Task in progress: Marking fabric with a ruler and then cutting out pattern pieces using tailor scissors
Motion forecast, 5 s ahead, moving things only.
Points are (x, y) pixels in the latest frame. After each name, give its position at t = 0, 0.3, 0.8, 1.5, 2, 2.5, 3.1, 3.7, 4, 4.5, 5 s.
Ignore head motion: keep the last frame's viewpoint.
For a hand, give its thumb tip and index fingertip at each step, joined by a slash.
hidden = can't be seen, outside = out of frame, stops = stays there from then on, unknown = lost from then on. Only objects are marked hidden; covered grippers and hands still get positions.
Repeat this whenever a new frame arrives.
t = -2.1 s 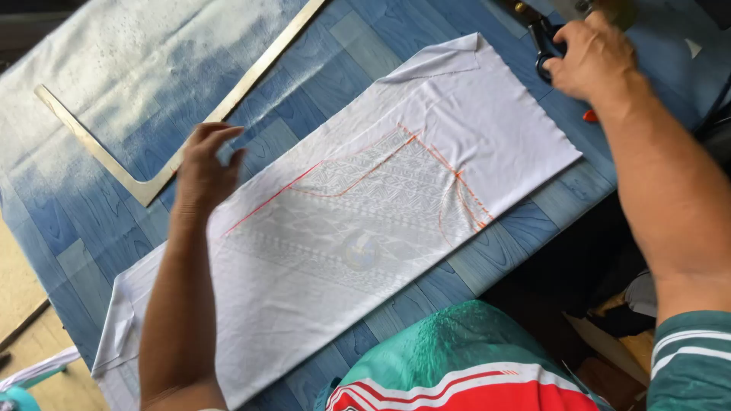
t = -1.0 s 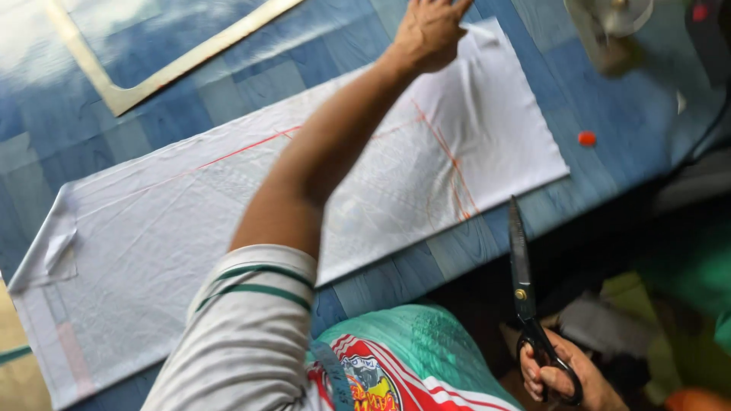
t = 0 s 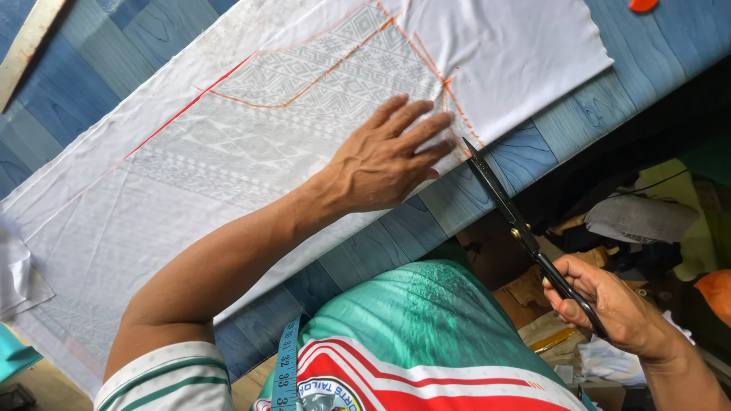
black tailor scissors: (527, 236) (526, 236) (536, 231) (514, 223) (512, 228) (505, 234) (490, 218) (481, 218) (477, 219) (468, 203) (466, 198)
left hand: (439, 175)/(454, 144) (425, 165)/(425, 115) (427, 166)/(428, 110) (425, 162)/(425, 109) (424, 162)/(425, 106) (425, 157)/(425, 104) (419, 161)/(422, 106) (416, 159)/(419, 105) (415, 161)/(418, 106) (410, 163)/(416, 108) (409, 163)/(416, 109)
right hand: (555, 305)/(551, 296) (553, 305)/(549, 290) (588, 292)/(547, 284) (542, 296)/(530, 273) (521, 296)/(531, 279) (510, 298)/(530, 291) (487, 278)/(502, 275) (469, 272)/(484, 273) (462, 272)/(480, 279) (451, 256)/(467, 262) (453, 250)/(466, 261)

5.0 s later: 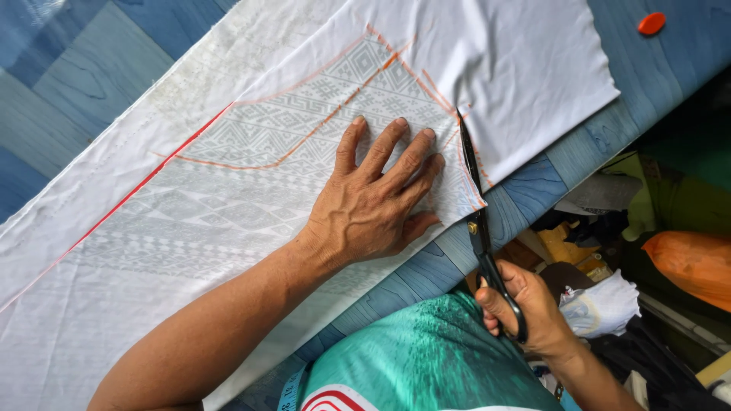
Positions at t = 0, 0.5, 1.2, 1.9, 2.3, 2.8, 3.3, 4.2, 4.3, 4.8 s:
black tailor scissors: (480, 233) (535, 186) (524, 179) (524, 175) (513, 162) (495, 142) (483, 126) (519, 70) (493, 82) (468, 92)
left hand: (433, 220)/(440, 164) (434, 224)/(441, 164) (434, 221)/(439, 162) (431, 218)/(433, 160) (430, 220)/(431, 164) (428, 223)/(428, 164) (426, 224)/(422, 166) (436, 203)/(439, 160) (421, 167)/(411, 123) (419, 154)/(384, 91)
right hand: (476, 292)/(486, 297) (565, 252)/(577, 244) (550, 246)/(566, 235) (550, 242)/(561, 232) (532, 229)/(551, 223) (521, 214)/(534, 208) (499, 196)/(526, 191) (565, 94)/(578, 107) (541, 108)/(543, 125) (490, 135)/(509, 148)

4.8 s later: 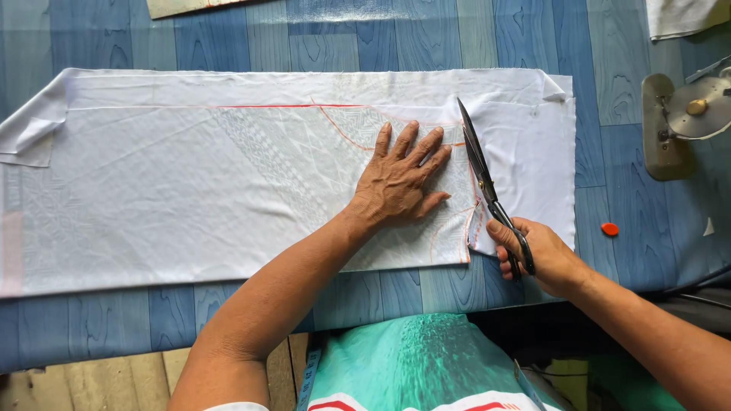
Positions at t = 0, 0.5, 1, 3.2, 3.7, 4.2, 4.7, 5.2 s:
black tailor scissors: (489, 191) (486, 190) (501, 186) hidden hidden (584, 119) (565, 127) (551, 133)
left hand: (445, 198)/(449, 149) (443, 196)/(446, 148) (444, 200)/(442, 148) (448, 195)/(453, 142) (460, 209)/(449, 183) (461, 214)/(453, 183) stops
right hand: (490, 221)/(496, 244) (480, 220)/(494, 247) (521, 220)/(517, 242) unknown

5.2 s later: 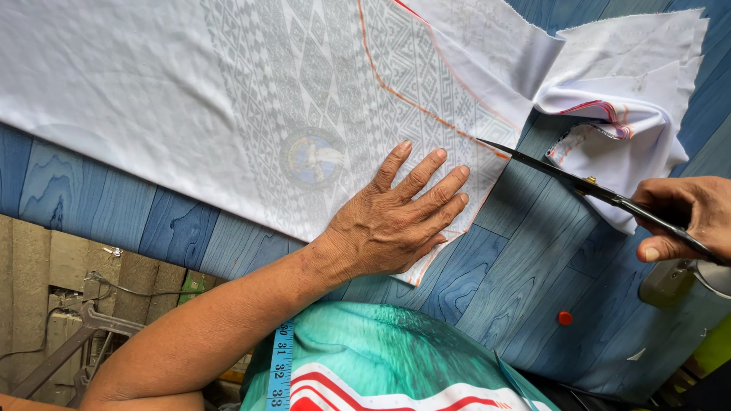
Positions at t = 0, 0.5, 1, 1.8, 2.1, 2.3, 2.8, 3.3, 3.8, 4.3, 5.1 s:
black tailor scissors: (594, 190) (591, 192) (595, 192) (591, 189) (587, 191) (569, 189) (554, 184) (534, 180) (509, 178) (487, 180) (456, 209)
left hand: (446, 237)/(464, 199) (446, 235)/(461, 198) (443, 238)/(460, 197) (448, 229)/(460, 197) (447, 228)/(457, 198) (444, 226)/(458, 197) (437, 213)/(457, 195) (444, 214)/(459, 191) (438, 210)/(457, 187) (438, 248)/(451, 201) (107, 29)/outside
right hand: (627, 252)/(656, 234) (625, 252)/(652, 237) (636, 253)/(652, 238) (621, 252)/(666, 232) (619, 251)/(648, 236) (602, 248)/(632, 232) (587, 244)/(625, 226) (563, 238)/(609, 216) (535, 238)/(587, 214) (509, 240)/(546, 226) (459, 270)/(501, 271)

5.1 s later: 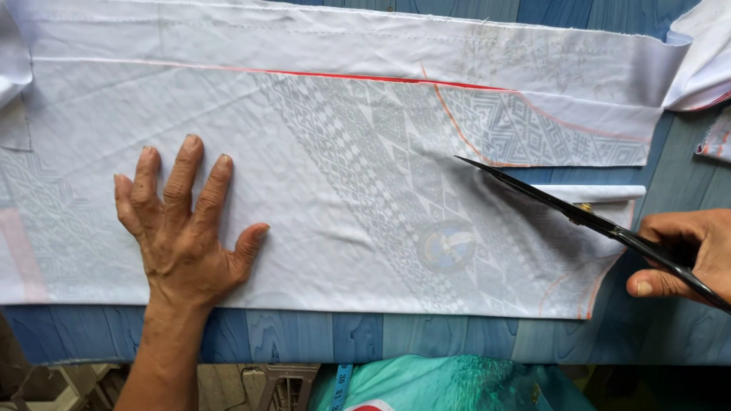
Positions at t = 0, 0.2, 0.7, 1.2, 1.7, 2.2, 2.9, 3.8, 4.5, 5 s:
black tailor scissors: (586, 218) (579, 227) (582, 234) (564, 243) (549, 244) (537, 230) (524, 214) (588, 117) (586, 105) (582, 93)
left hand: (269, 228)/(226, 159) (268, 229)/(226, 160) (265, 226)/(227, 160) (266, 224)/(225, 161) (265, 222)/(227, 160) (263, 223)/(226, 159) (262, 222)/(225, 160) (96, 287)/(51, 249) (104, 285)/(46, 259) (110, 284)/(47, 258)
right hand: (619, 285)/(675, 274) (603, 296)/(655, 287) (602, 302)/(651, 297) (577, 312)/(624, 311) (548, 315)/(591, 319) (537, 307)/(586, 309) (523, 288)/(561, 298) (640, 183)/(694, 163) (660, 167)/(694, 143) (651, 152)/(701, 115)

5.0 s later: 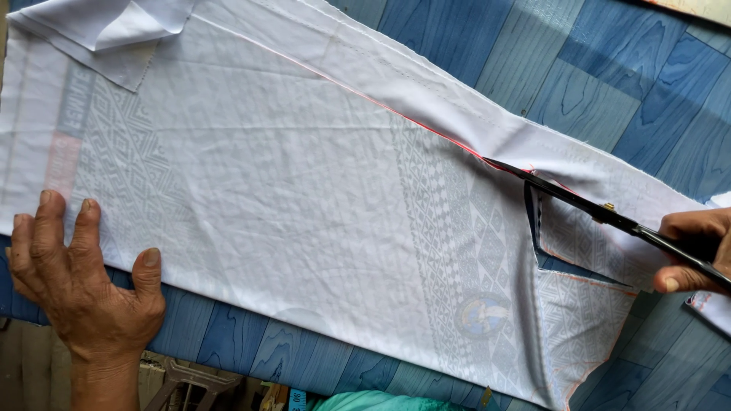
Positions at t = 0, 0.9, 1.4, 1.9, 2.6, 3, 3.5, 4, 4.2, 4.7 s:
black tailor scissors: (608, 216) (582, 196) (563, 184) (580, 167) (555, 171) (554, 163) (543, 164) (507, 147) (505, 144) (472, 122)
white patterned fabric: (320, 194) (320, 194) (320, 194) (342, 166) (317, 172) stops
left hand: (155, 252)/(91, 202) (151, 250)/(90, 202) (145, 243)/(89, 198) (20, 7)/outside (65, 243)/outside (70, 229)/outside (67, 232)/outside (77, 233)/(7, 188) stops
right hand: (653, 283)/(694, 268) (621, 262)/(667, 249) (598, 249)/(651, 235) (623, 232)/(653, 222) (603, 237)/(624, 224) (602, 232)/(639, 224) (573, 236)/(622, 217) (542, 214)/(592, 200) (536, 215)/(583, 209) (502, 190)/(547, 184)

